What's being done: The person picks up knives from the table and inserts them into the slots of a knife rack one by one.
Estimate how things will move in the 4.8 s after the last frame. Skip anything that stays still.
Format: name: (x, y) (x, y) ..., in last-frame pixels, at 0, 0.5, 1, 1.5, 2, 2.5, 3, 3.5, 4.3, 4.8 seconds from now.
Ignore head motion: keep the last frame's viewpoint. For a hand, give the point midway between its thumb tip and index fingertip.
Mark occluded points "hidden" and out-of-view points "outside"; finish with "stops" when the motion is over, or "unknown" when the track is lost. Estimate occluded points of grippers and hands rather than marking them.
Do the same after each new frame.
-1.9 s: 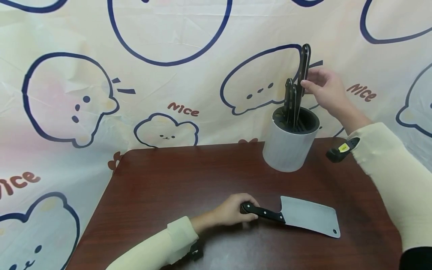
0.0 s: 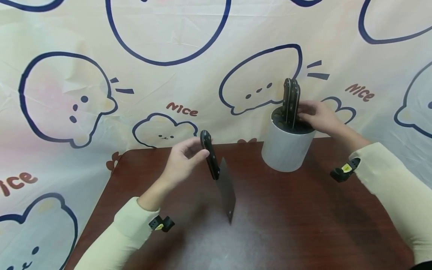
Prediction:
black-handled wide cleaver: (222, 180) (204, 165) (206, 151) (225, 143) (244, 139) (255, 138) (257, 139) (261, 141) (287, 145) (311, 145)
left hand: (207, 146) (192, 134) (198, 119) (221, 111) (241, 106) (252, 104) (253, 105) (253, 106) (250, 113) (257, 118)
right hand: (292, 108) (303, 110) (294, 114) (273, 116) (258, 115) (254, 117) (253, 121) (257, 121) (288, 123) (316, 123)

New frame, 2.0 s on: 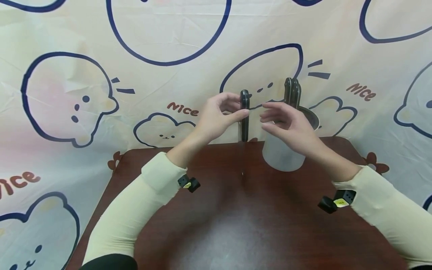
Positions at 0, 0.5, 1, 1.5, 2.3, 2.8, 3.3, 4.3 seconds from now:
black-handled wide cleaver: (244, 139) (256, 138) (257, 139) (261, 141) (287, 145) (311, 145) (331, 133) (341, 76)
left hand: (241, 105) (252, 104) (254, 105) (254, 106) (250, 113) (257, 118) (263, 119) (272, 122)
right hand: (258, 115) (254, 117) (253, 120) (258, 121) (288, 123) (317, 122) (340, 110) (357, 42)

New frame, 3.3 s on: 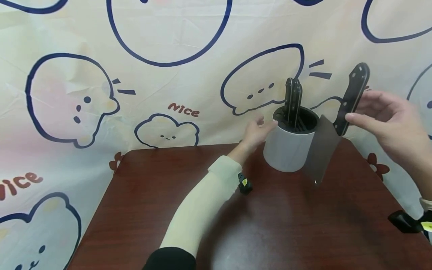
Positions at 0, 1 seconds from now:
black-handled wide cleaver: (333, 133) (343, 76)
left hand: (265, 119) (273, 122)
right hand: (342, 109) (359, 41)

